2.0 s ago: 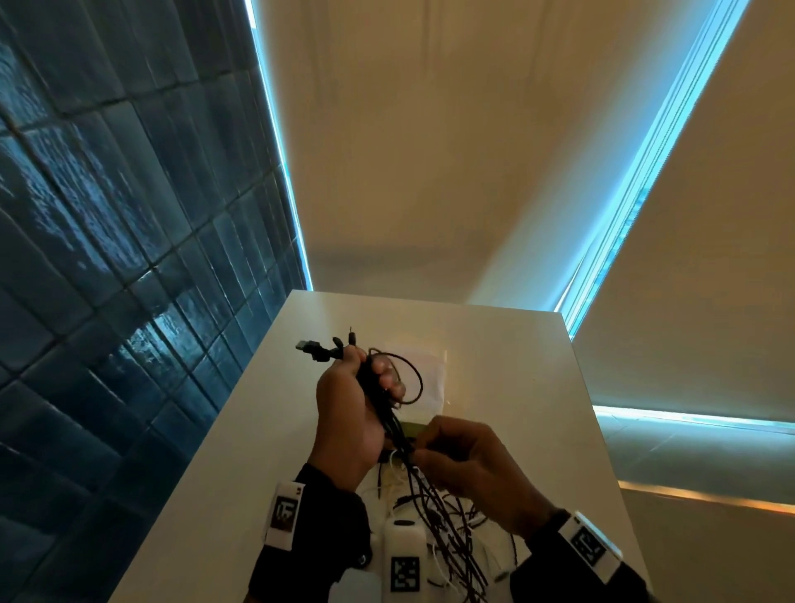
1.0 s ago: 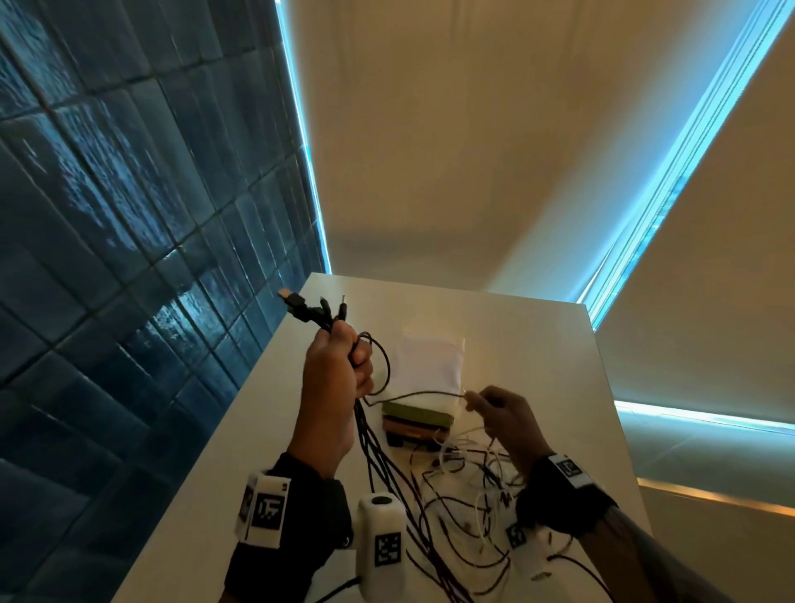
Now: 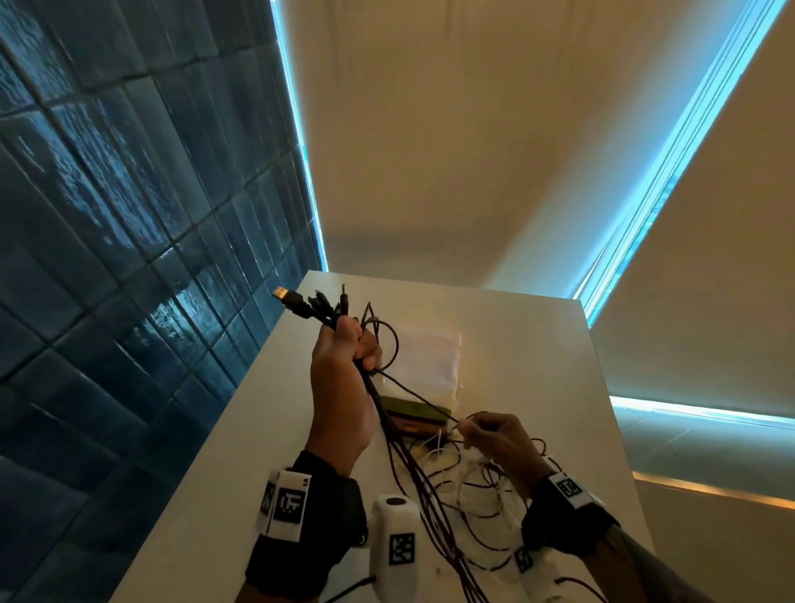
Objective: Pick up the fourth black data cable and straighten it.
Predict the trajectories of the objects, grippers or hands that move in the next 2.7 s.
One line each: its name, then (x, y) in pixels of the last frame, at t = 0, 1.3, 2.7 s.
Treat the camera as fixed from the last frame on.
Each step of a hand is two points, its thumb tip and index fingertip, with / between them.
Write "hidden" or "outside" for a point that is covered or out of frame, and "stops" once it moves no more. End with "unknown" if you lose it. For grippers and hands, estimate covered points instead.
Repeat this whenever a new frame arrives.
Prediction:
bundle of black data cables: (388, 425) (413, 441) (416, 456)
thin black data cable: (422, 399) (425, 366) (420, 360)
left hand: (348, 320)/(352, 339) (394, 355)/(406, 370) (390, 355)/(406, 366)
right hand: (456, 421)/(464, 446) (427, 385)/(425, 380) (433, 403)/(432, 406)

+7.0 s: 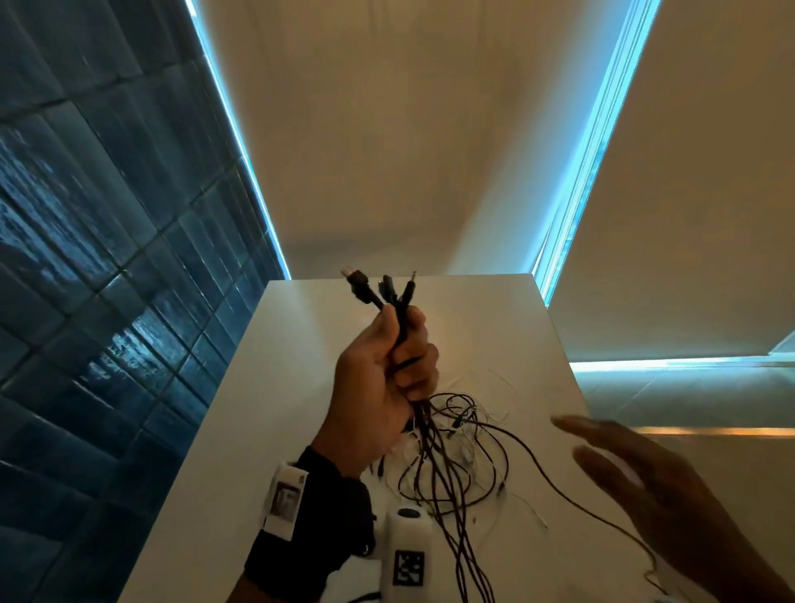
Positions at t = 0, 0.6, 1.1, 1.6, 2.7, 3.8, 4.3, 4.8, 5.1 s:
bundle of black data cables: hidden hidden hidden hidden (415, 427) (394, 431) (332, 437) (350, 442) (381, 442)
black data cable: (478, 448) (478, 448) (478, 448) (478, 448) (451, 376) (446, 418) (412, 399) (411, 368) (392, 372)

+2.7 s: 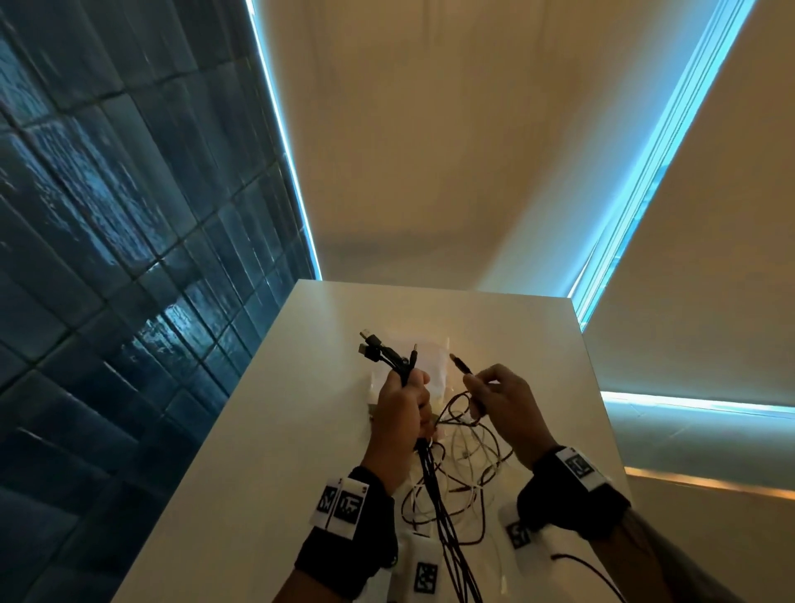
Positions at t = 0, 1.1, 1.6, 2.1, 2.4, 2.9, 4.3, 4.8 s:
bundle of black data cables: (427, 466) (404, 471) (337, 473) (356, 478) (390, 478) (386, 481) (399, 476) (382, 476)
black data cable: (472, 410) (462, 461) (427, 433) (430, 398) (409, 403) (409, 454) (454, 473) (422, 446)
left hand: (417, 374)/(428, 381) (366, 362)/(388, 398) (270, 338)/(298, 373) (330, 369)/(341, 387) (358, 387)/(376, 397) (357, 378)/(363, 399) (365, 387)/(383, 400) (345, 373)/(354, 393)
right hand: (470, 378)/(473, 387) (408, 425)/(408, 443) (442, 429)/(446, 455) (449, 397)/(449, 411) (419, 417)/(415, 422) (416, 442)/(432, 469) (406, 456)/(410, 472) (438, 429)/(445, 458)

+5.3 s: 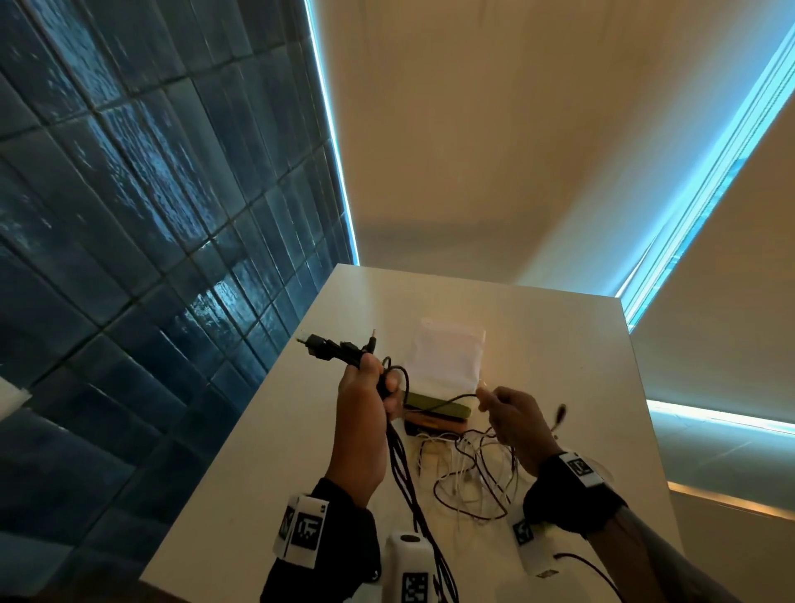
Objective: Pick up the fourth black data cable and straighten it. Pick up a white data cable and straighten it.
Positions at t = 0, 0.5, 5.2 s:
bundle of black data cables: (399, 460) (421, 471) hidden
black data cable: (460, 397) (440, 407) hidden
left hand: (370, 355)/(377, 374) (398, 377)/(413, 383) unknown
right hand: (480, 389)/(481, 412) (447, 410)/(449, 422) unknown

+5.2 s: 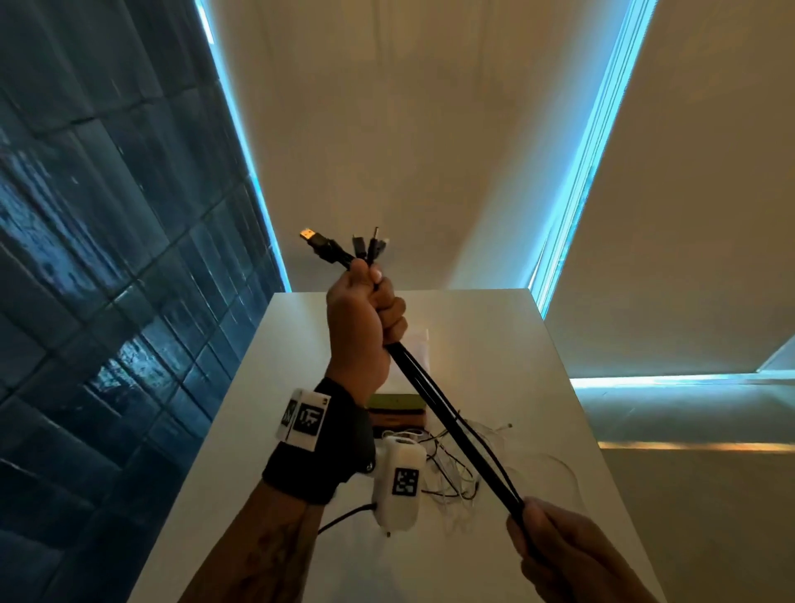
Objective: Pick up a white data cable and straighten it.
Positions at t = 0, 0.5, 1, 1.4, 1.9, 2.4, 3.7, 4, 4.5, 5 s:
bundle of black data cables: hidden hidden hidden (417, 389) (421, 384) (425, 384) (392, 388) (386, 405) (392, 393) (383, 396)
white data cable: (522, 458) (522, 458) (522, 458) (522, 458) (491, 394) (441, 344) (416, 377) (416, 363) (396, 354) (407, 379)

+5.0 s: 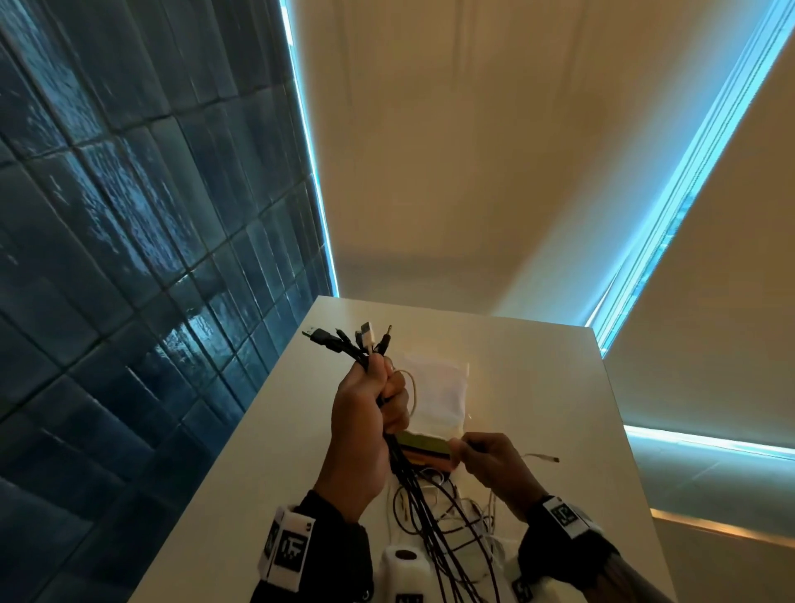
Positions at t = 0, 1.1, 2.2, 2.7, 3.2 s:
bundle of black data cables: (402, 466) (408, 450) (405, 467) (410, 458) (394, 469)
white data cable: (435, 441) (439, 452) (451, 386) (437, 440) (443, 452)
left hand: (379, 355)/(385, 378) (373, 360)/(385, 370) (381, 379)/(393, 392) (370, 357)/(379, 372) (356, 356)/(365, 377)
right hand: (451, 438)/(455, 466) (429, 470)/(431, 482) (463, 402)/(456, 412) (434, 451)/(433, 462) (454, 447)/(461, 472)

